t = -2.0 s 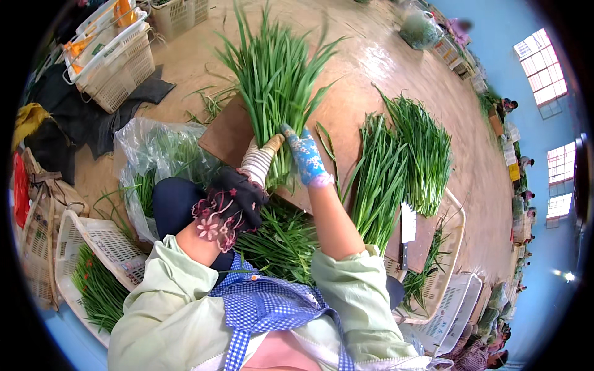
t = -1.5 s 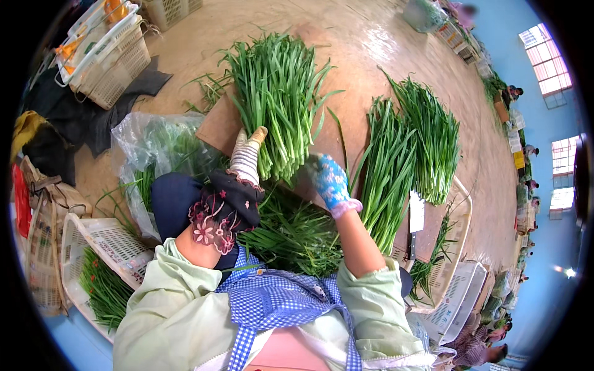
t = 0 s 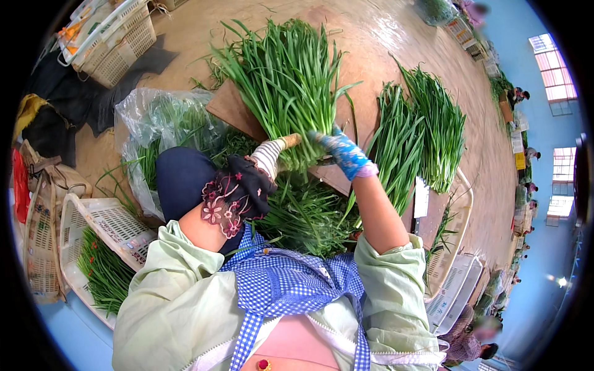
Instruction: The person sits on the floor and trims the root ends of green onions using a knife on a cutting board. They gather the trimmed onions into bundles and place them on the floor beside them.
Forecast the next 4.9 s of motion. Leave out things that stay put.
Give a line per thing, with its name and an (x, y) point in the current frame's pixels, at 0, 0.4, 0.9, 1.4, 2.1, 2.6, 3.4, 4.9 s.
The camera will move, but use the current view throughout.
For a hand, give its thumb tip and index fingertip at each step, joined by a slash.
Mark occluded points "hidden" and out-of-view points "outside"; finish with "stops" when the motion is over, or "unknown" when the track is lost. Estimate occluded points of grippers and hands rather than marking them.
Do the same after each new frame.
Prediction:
large bunch of green onions: (283, 97) (282, 93) (282, 90) (281, 98) (277, 103) (263, 104) (264, 105) (282, 131)
small bunch of green onions: hidden hidden hidden hidden hidden (309, 93) (322, 54) (319, 25)
left hand: (296, 138)/(298, 139) (301, 148)/(303, 144) (297, 143)/(299, 145) (295, 150)/(297, 151) (302, 152)/(294, 151) (296, 152)/(289, 146) (279, 148)/(280, 150) (296, 206)/(300, 207)
right hand: (309, 133)/(316, 122) (314, 138)/(312, 134) (305, 146)/(310, 129) (317, 150)/(314, 135) (312, 152)/(309, 137) (296, 154)/(309, 129) (377, 78)/(375, 74) (300, 168)/(285, 168)

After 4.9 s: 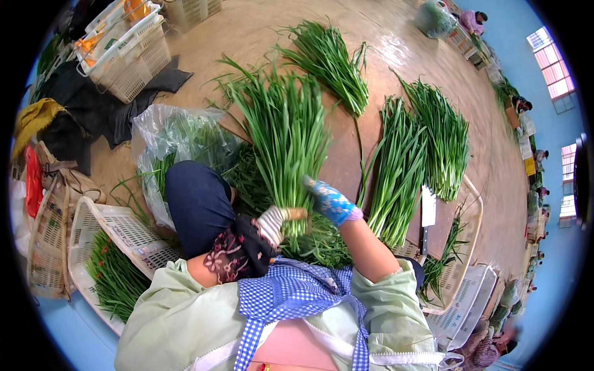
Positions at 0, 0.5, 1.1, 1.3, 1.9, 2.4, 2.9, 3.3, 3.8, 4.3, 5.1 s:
large bunch of green onions: (286, 144) (283, 160) (377, 162) (387, 156) (334, 136) (396, 66) (395, 92) (390, 87) (223, 98) (207, 141) (203, 183)
single green onion stalk: hidden hidden (266, 122) (279, 102) hidden hidden hidden hidden hidden hidden hidden
left hand: (301, 214)/(305, 215) (298, 238)/(305, 235) (275, 150)/(254, 140) (298, 142)/(283, 133) (323, 182)/(340, 158) (398, 122)/(401, 83) (317, 116)/(316, 97) (359, 110)/(361, 99) (238, 82)/(242, 78) (166, 110)/(174, 110) (146, 155)/(146, 153)
right hand: (303, 177)/(290, 179) (291, 193)/(279, 191) (372, 211)/(344, 187) (377, 208)/(352, 182) (326, 213)/(323, 192) (345, 140)/(355, 123) (356, 134)/(356, 130) (347, 126)/(351, 111) (345, 188)/(353, 171) (369, 198)/(370, 186) (319, 199)/(308, 199)

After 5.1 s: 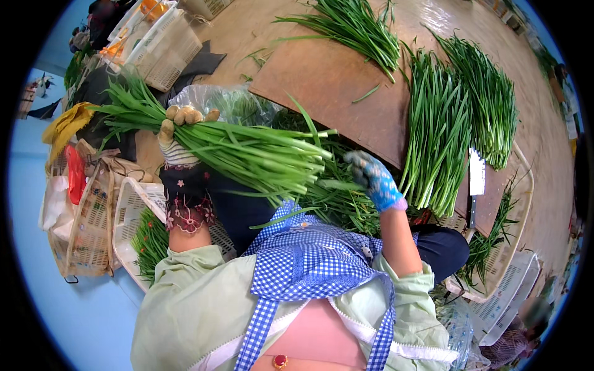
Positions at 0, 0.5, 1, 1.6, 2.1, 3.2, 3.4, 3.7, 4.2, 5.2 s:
large bunch of green onions: (227, 147) (233, 148) (237, 157) (249, 162) (235, 152) (228, 149) (220, 148) (226, 150) (230, 143) (231, 106)
left hand: (168, 125)/(171, 125) (177, 121)/(179, 121) (176, 121)/(185, 114) (205, 127)/(218, 120) (185, 123)/(192, 117) (174, 129)/(183, 121) (165, 129)/(172, 121) (177, 127)/(187, 118) (183, 119)/(186, 114) (172, 98)/(182, 92)
right hand: (354, 160)/(343, 161) (346, 153)/(340, 152) (317, 170)/(300, 149) (345, 147)/(338, 141) (319, 182)/(311, 161) (350, 168)/(350, 164) (346, 166)/(345, 156) (308, 167)/(302, 159) (351, 178)/(355, 177) (302, 104)/(297, 96)

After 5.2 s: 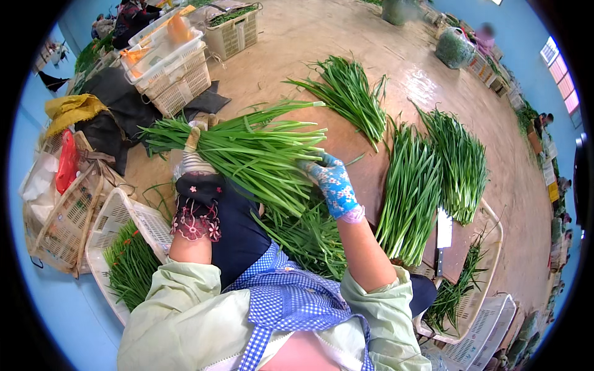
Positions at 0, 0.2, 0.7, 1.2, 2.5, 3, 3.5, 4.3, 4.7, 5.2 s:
left hand: (193, 128)/(202, 126) (187, 131)/(192, 129) (202, 127)/(210, 125) (199, 126)/(205, 126) (194, 131)/(211, 125) (202, 126)/(221, 118) (194, 126)/(214, 116) (197, 127)/(211, 120) stops
right hand: (303, 162)/(299, 155) (327, 200)/(324, 187) (336, 176)/(335, 169) (324, 184)/(327, 170) (331, 239)/(330, 233) (314, 176)/(305, 155) (349, 234)/(338, 230) (330, 222)/(336, 208) (304, 195)/(293, 193) (311, 196)/(296, 196)

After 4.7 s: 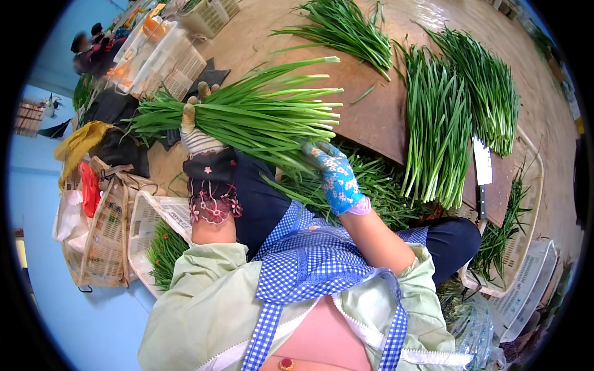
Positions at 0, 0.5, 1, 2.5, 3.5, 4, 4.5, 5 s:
large bunch of green onions: (241, 113) (240, 110) (236, 115) (253, 121) (236, 109) (242, 112) (245, 115) (236, 110)
left hand: (186, 109)/(194, 98) (186, 107)/(194, 99) (186, 111)/(194, 107) (207, 110)/(220, 104) (191, 103)/(198, 102) (192, 102)/(202, 100) (195, 107)/(206, 103) (185, 110)/(189, 107)
right hand: (311, 145)/(299, 146) (318, 144)/(303, 147) (332, 151)/(329, 137) (315, 150)/(307, 137) (303, 144)/(303, 136) (314, 143)/(313, 137) (305, 154)/(300, 145) (316, 177)/(327, 156)

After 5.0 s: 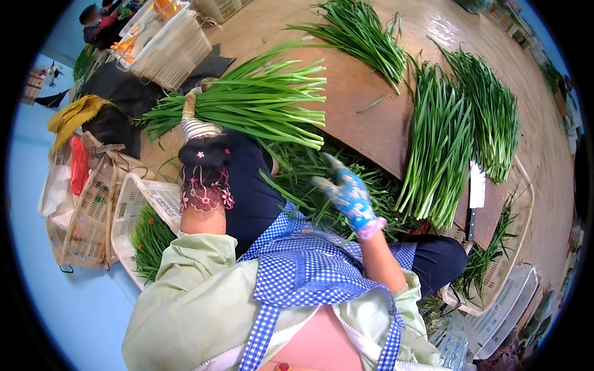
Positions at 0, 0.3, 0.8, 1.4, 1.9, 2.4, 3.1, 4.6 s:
large bunch of green onions: (243, 102) (248, 103) (249, 104) (246, 106) (237, 111) stops
left hand: (191, 94)/(196, 92) (193, 90)/(199, 88) (198, 88)/(204, 85) (200, 97)/(213, 93) (183, 101)/(191, 97) (191, 101)/(210, 94) (184, 97)/(192, 93) (182, 96)/(192, 93)
right hand: (317, 181)/(330, 162) (301, 184)/(300, 177) (311, 157)/(313, 147) (303, 153)/(305, 149) (350, 163)/(351, 154) (344, 156)/(333, 155) (354, 181)/(355, 174) (290, 181)/(291, 167)

